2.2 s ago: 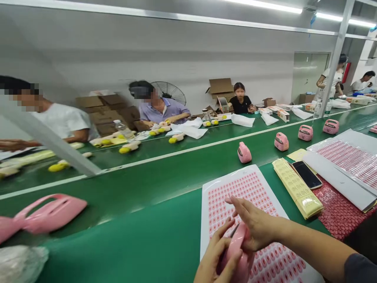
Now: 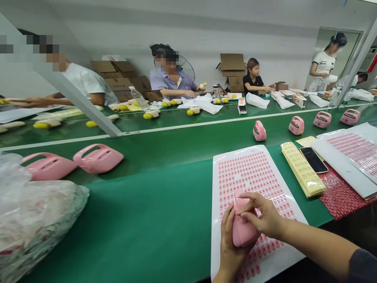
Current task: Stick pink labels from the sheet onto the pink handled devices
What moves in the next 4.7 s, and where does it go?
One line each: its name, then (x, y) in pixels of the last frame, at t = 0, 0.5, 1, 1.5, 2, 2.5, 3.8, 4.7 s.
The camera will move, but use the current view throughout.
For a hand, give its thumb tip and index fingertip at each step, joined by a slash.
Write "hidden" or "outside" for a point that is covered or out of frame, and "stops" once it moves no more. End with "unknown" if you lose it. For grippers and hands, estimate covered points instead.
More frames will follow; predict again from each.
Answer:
pink handled toy device: (244, 222) (245, 222) (244, 222) (244, 221) (244, 221) (245, 220) (233, 232) (241, 223)
right hand: (243, 214)/(238, 198) (252, 215)/(243, 202) (242, 213)/(241, 197) (242, 211)/(238, 192) (243, 210)/(237, 195) (240, 220)/(246, 181) (251, 200)/(258, 168) (241, 211)/(247, 215)

